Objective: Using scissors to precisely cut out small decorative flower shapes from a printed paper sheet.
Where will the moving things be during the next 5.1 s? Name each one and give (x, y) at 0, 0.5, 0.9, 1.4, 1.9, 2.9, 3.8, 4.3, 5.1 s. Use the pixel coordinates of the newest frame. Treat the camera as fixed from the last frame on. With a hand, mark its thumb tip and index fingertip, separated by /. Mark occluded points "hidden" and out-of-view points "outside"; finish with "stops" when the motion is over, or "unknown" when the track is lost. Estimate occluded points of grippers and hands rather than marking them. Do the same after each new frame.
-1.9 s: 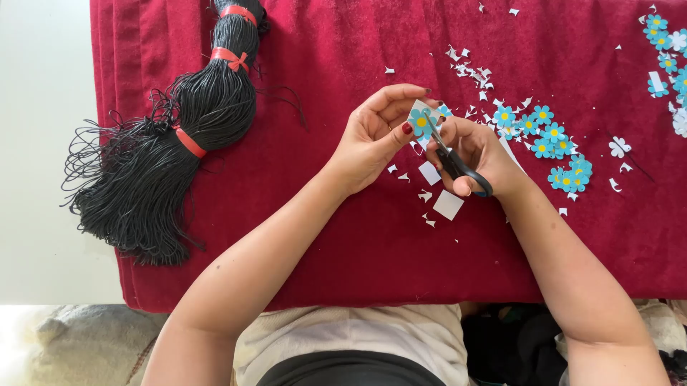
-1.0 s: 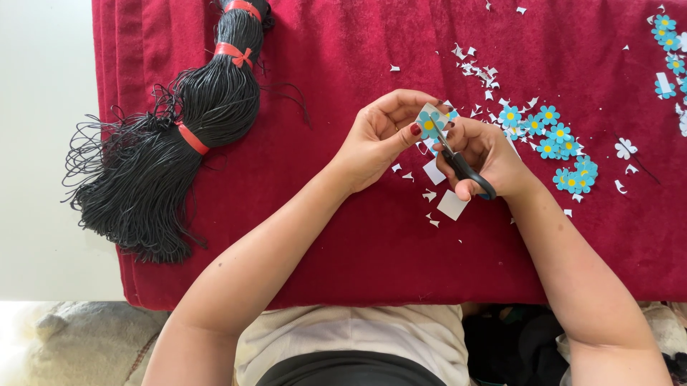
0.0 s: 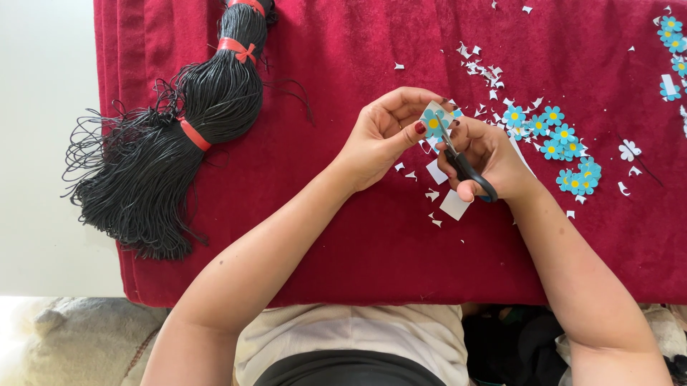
black-handled scissors: (457, 160) (457, 160) (456, 160) (456, 162) (467, 147) (489, 119) (456, 166) stops
small paper piece with one blue flower: (435, 121) (434, 122) (434, 122) (432, 122) (412, 105) (450, 137) (430, 116) (438, 124) (439, 129)
left hand: (431, 122)/(439, 94) (431, 121)/(441, 95) (432, 120)/(442, 94) (427, 121)/(438, 95) (409, 103)/(414, 80) (457, 154)/(456, 100) (424, 119)/(437, 89) (430, 128)/(444, 100) (433, 126)/(450, 103)
right hand: (461, 203)/(444, 153) (458, 204)/(443, 154) (456, 202)/(442, 153) (461, 205)/(443, 155) (454, 181)/(451, 139) (458, 137)/(474, 110) (454, 204)/(438, 162) (453, 205)/(439, 162) (458, 211)/(440, 164)

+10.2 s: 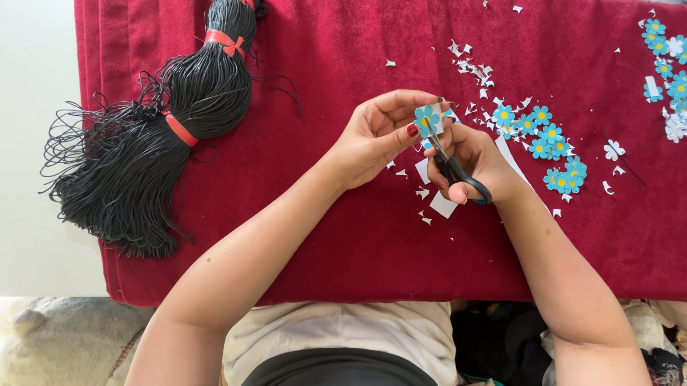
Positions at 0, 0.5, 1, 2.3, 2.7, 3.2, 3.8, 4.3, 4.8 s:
black-handled scissors: (447, 163) (448, 163) (448, 160) (449, 161) (459, 145) (475, 122) (474, 123) (448, 155) (447, 154)
small paper piece with one blue flower: (428, 120) (430, 119) (430, 118) (430, 116) (415, 97) (431, 129) (431, 131) (423, 118) (424, 122)
left hand: (420, 126)/(435, 96) (422, 127)/(436, 94) (421, 126)/(435, 93) (422, 124)/(434, 91) (408, 111)/(413, 79) (432, 139)/(433, 117) (431, 132)/(432, 111) (418, 111)/(416, 95) (421, 117)/(417, 104)
right hand: (454, 205)/(432, 159) (457, 205)/(434, 159) (455, 203)/(434, 156) (453, 203)/(435, 156) (444, 176)/(458, 144) (437, 140)/(460, 110) (439, 140)/(462, 110) (421, 181)/(427, 140) (422, 185)/(435, 147)

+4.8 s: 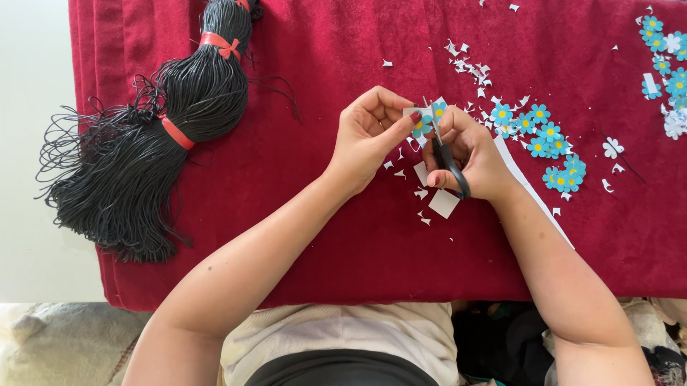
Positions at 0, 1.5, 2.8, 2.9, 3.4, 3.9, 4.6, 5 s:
left hand: (417, 116)/(412, 103) (413, 118)/(408, 95) (413, 116)/(401, 91) (413, 115)/(399, 90) (411, 110)/(397, 92) (413, 114)/(406, 90) (414, 111)/(403, 90) (414, 108)/(400, 90)
right hand: (419, 184)/(431, 146) (428, 188)/(437, 149) (433, 184)/(437, 142) (434, 186)/(438, 144) (433, 187)/(452, 148) (425, 188)/(430, 143) (429, 185)/(436, 147) (427, 187)/(436, 150)

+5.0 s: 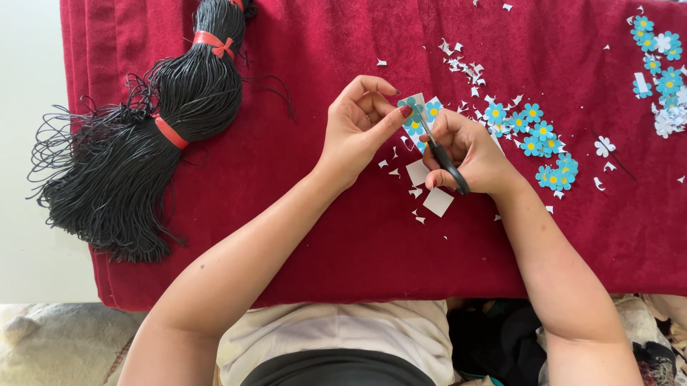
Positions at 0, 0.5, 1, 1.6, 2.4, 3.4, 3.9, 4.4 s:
left hand: (407, 108)/(394, 90) (408, 108)/(400, 90) (413, 117)/(408, 125) stops

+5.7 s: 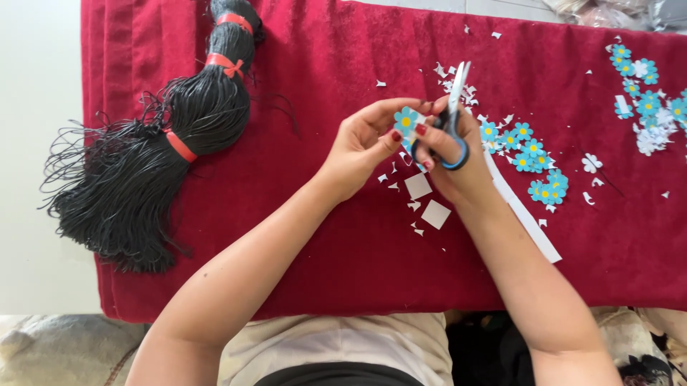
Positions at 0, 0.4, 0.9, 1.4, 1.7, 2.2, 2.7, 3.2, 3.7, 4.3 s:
black-handled scissors: (451, 120) (432, 156) (426, 173) (421, 175) stops
small paper piece with one blue flower: (408, 121) (387, 105) (408, 125) stops
left hand: (407, 129)/(421, 95) (378, 106)/(397, 79) (401, 124)/(423, 103) (402, 129)/(426, 112) (398, 127)/(424, 110) (401, 129)/(427, 110) stops
right hand: (420, 126)/(435, 114) (432, 177)/(407, 158) (434, 208)/(413, 189) (425, 209)/(410, 188) (425, 209)/(409, 189) (421, 210)/(412, 186) (416, 211)/(413, 187) (409, 206)/(411, 186) (408, 205)/(412, 186) (402, 202)/(412, 186)

